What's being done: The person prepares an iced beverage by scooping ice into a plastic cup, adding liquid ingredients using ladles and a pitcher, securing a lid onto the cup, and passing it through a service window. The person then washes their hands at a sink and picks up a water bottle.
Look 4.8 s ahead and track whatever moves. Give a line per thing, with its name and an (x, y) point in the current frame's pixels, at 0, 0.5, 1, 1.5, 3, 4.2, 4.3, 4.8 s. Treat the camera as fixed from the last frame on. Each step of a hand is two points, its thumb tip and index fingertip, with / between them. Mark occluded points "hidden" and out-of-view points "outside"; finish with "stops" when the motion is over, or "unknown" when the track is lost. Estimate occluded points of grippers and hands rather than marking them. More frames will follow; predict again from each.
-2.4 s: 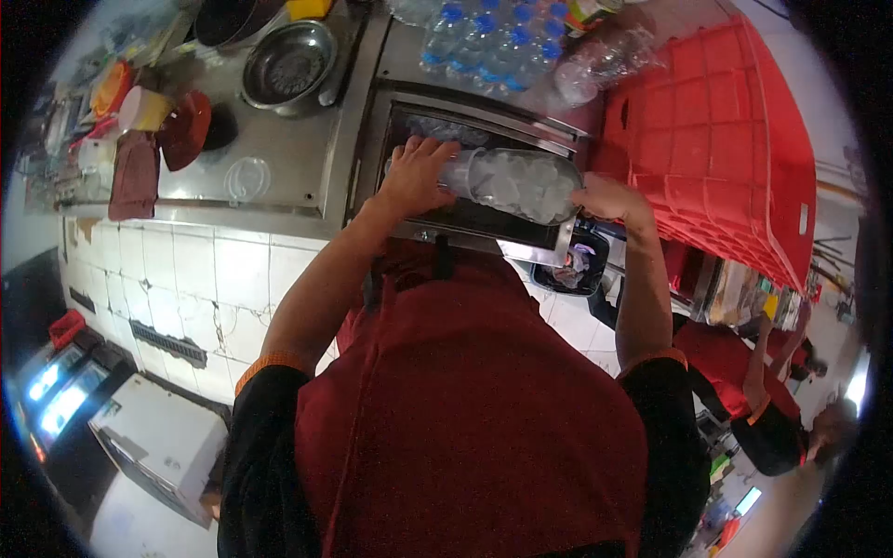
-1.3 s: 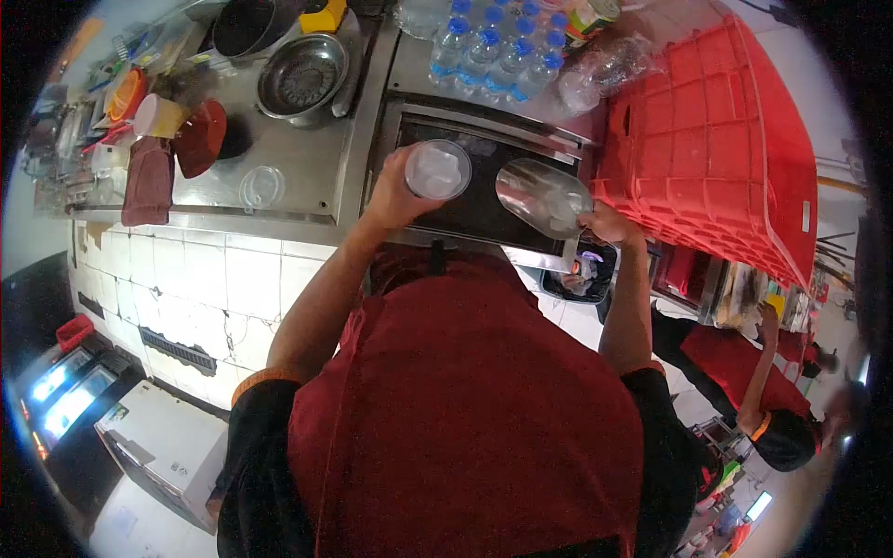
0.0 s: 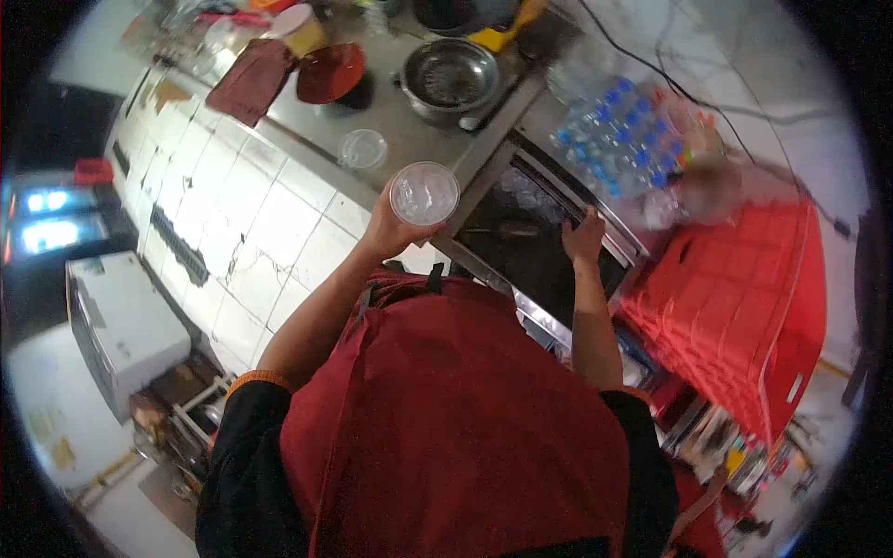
clear plastic cup: (423, 195) (258, 201) (168, 229) (147, 151) (131, 41) (138, 26) stops
steel ice bin lid: (575, 195) (574, 199) (536, 227) (381, 173) hidden hidden hidden hidden
clear round cup lid: (363, 149) (363, 149) (363, 149) (352, 131) (199, 57) stops
blue-rimmed food container lid: hidden hidden hidden (157, 12) outside outside stops
left hand: (441, 224)/(423, 173) (274, 218)/(258, 184) (177, 232)/(168, 217) (153, 154)/(150, 143) (128, 48)/(137, 34) (136, 34)/(145, 18) stops
right hand: (566, 221)/(588, 207) (573, 214)/(590, 202) (515, 261)/(527, 261) (336, 125)/(365, 126) outside (164, 6)/(172, 1) (169, 3)/(175, 4) (179, 1)/(177, 10)

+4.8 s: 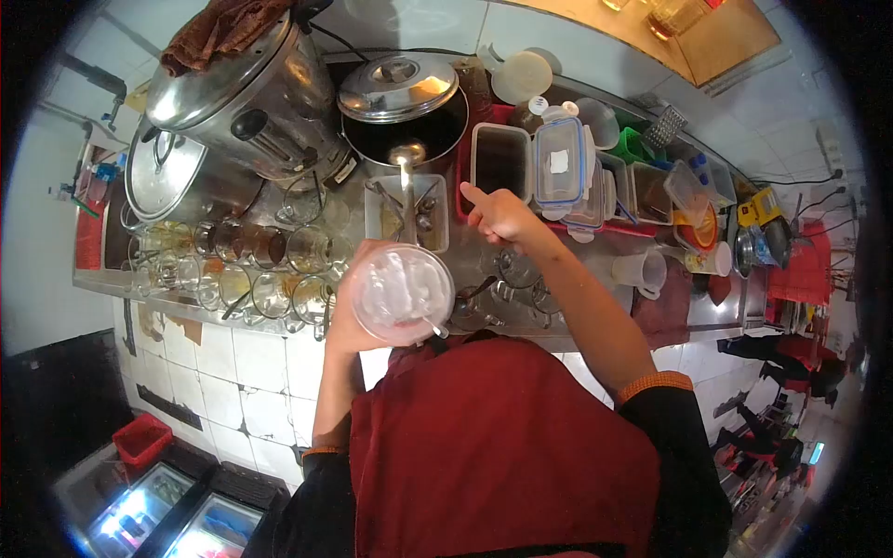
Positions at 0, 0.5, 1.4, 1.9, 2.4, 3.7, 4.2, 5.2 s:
clear plastic cup: (400, 294) (470, 256) (490, 215) (502, 190) (500, 189) (461, 221) (451, 214) (504, 194)
small steel ladle: (488, 204) (515, 169) (558, 135) (606, 120) (652, 148) (561, 168) (544, 150) (615, 126)
left hand: (419, 329)/(402, 259) (488, 300)/(466, 231) (504, 246)/(487, 199) (522, 220)/(495, 168) (525, 222)/(494, 165) (484, 253)/(457, 198) (469, 243)/(445, 183) (514, 223)/(494, 169)
right hand: (462, 195)/(474, 223) (521, 174)/(528, 174) (615, 115)/(609, 133) (675, 95)/(674, 122) (717, 175)/(690, 172) (579, 201)/(579, 189) (573, 159)/(567, 169) (684, 107)/(675, 135)

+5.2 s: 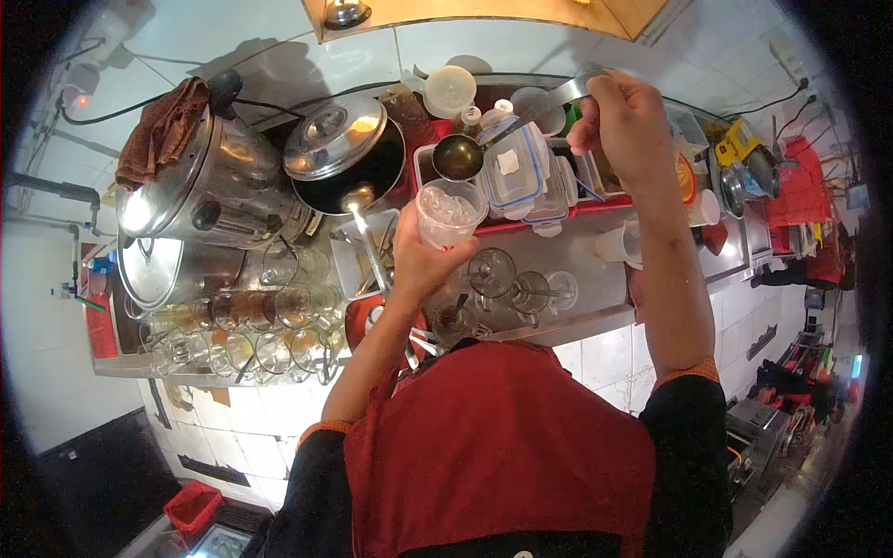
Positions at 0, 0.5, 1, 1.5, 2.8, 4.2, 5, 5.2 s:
clear plastic cup: (449, 215) (443, 214) (437, 213) (434, 219) (466, 430) (265, 397) (243, 382) (243, 367)
small steel ladle: (508, 130) (525, 157) (529, 218) (529, 232) (559, 225) hidden hidden hidden
long steel ladle with hooked handle: (370, 251) (370, 251) (370, 251) (370, 251) (370, 251) (382, 270) (382, 232) (377, 221)
left hand: (466, 240)/(434, 194) (468, 239)/(428, 189) (467, 242)/(426, 188) (469, 249)/(427, 198) (512, 454)/(389, 354) (300, 431)/(239, 363) (268, 409)/(211, 345) (267, 393)/(214, 329)
right hand: (591, 77)/(589, 110) (614, 162)/(595, 182) (620, 281)/(601, 261) (611, 305)/(604, 282) (495, 403)/(456, 368) (406, 331)/(389, 319) (380, 290)/(381, 284) (363, 258)/(370, 250)

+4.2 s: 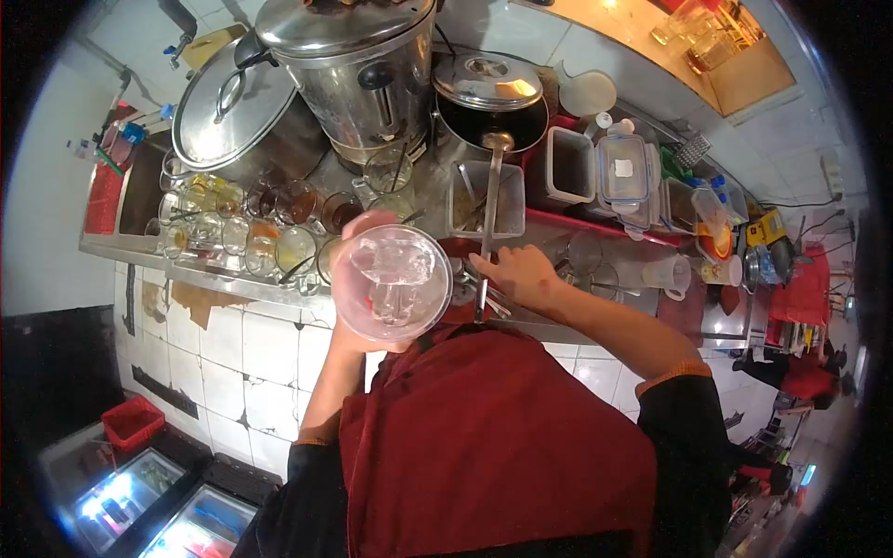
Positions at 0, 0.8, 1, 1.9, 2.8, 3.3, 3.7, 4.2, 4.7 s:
clear plastic cup: (392, 283) (367, 257) (374, 239) (447, 233) (505, 242) (499, 180) (506, 171) (526, 169) (543, 142)
long steel ladle with hooked handle: (490, 216) (513, 179) (521, 166) (542, 122) (543, 93) (562, 95) (579, 94) (616, 94) (671, 79)
left hand: (423, 337)/(371, 233) (398, 297)/(328, 204) (406, 277)/(340, 188) (487, 277)/(424, 203) (529, 267)/(481, 228) (519, 201)/(474, 161) (523, 193)/(483, 152) (542, 194)/(504, 149) (565, 172)/(521, 121)
right hand: (501, 279)/(485, 263) (503, 228)/(506, 223) (514, 189)/(524, 184) (555, 106)/(545, 116) (570, 82)/(561, 94) (591, 68)/(581, 78) (610, 67)/(600, 78) (661, 64)/(646, 76) (738, 71)/(713, 83)

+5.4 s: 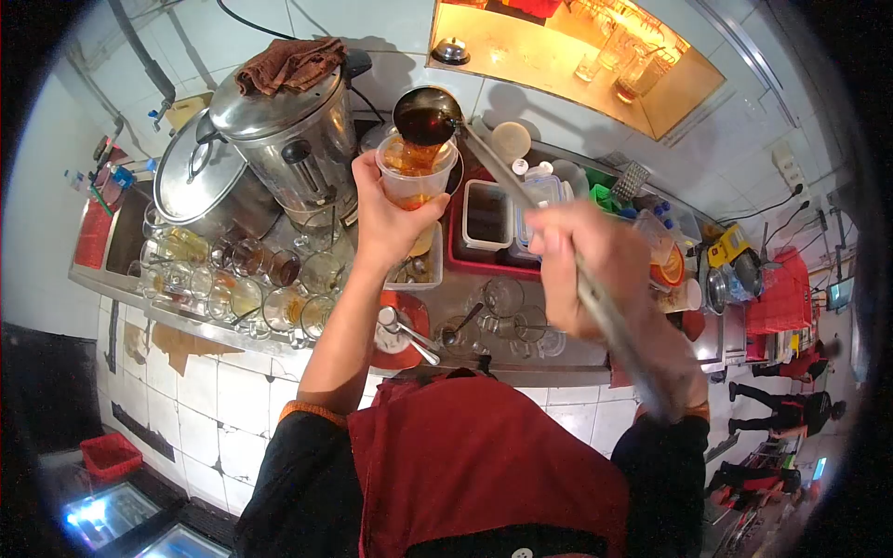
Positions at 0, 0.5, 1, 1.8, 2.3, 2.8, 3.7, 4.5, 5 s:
clear plastic cup: (416, 173) (404, 179) (368, 242) (330, 304) (403, 291) (410, 326) (433, 321) stops
long steel ladle with hooked handle: (513, 188) (475, 241) (495, 235) (468, 271) (498, 267) (503, 238) (510, 246) (495, 237) (495, 237)
left hand: (446, 198)/(394, 157) (439, 205)/(379, 156) (402, 278)/(339, 217) (359, 340)/(306, 279) (422, 324)/(401, 259) (435, 360)/(399, 299) (454, 353)/(420, 295) (450, 357)/(418, 300) (460, 353)/(414, 290)
right hand: (552, 226)/(540, 219) (494, 323)/(489, 318) (515, 286)/(512, 279) (490, 323)/(480, 316) (512, 328)/(506, 315) (563, 274)/(547, 280) (571, 302)/(557, 291) (508, 314)/(495, 295) (545, 328)/(538, 326)

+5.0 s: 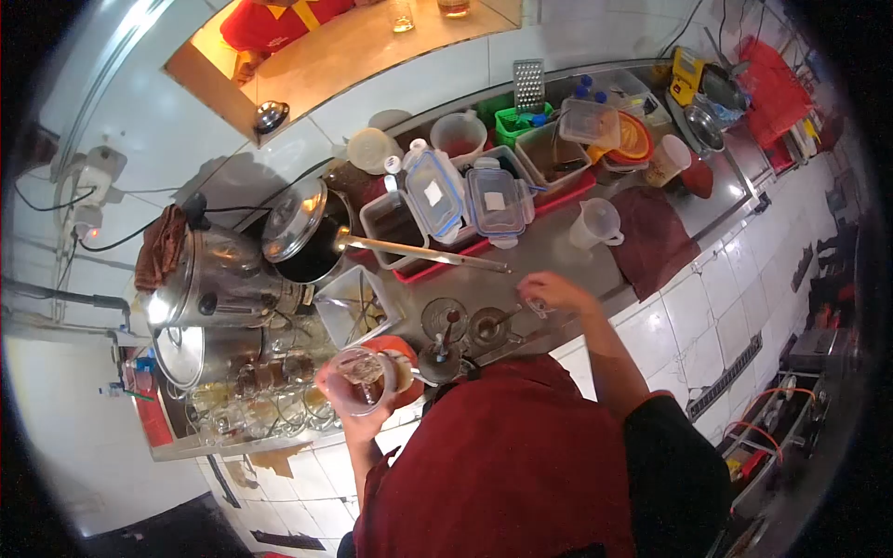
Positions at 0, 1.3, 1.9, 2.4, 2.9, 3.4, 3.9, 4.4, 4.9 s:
clear plastic cup: (360, 381) (188, 476) (191, 493) (192, 483) (182, 446) (186, 441) (190, 435) (199, 464) (193, 459)
translucent plastic pitcher: (596, 225) (201, 405) (181, 355) (196, 398) (194, 388) (160, 351) (156, 306) (193, 309) (157, 313)
large steel stockpot lid: (180, 354) (180, 354) (181, 328) (180, 377) (170, 383) stops
left hand: (400, 396)/(336, 362) (196, 483)/(179, 454) (201, 499)/(182, 482) (204, 492)/(182, 473) (191, 459)/(175, 435) (198, 454)/(177, 430) (204, 447)/(181, 426) (212, 472)/(188, 454) (207, 469)/(184, 450)
right hand: (525, 291)/(519, 292) (192, 389)/(198, 382) (163, 337)/(168, 343) (165, 383)/(173, 385) (161, 378)/(170, 380) (133, 350)/(135, 333) (144, 309)/(142, 301) (180, 307)/(183, 299) (156, 317)/(153, 311)

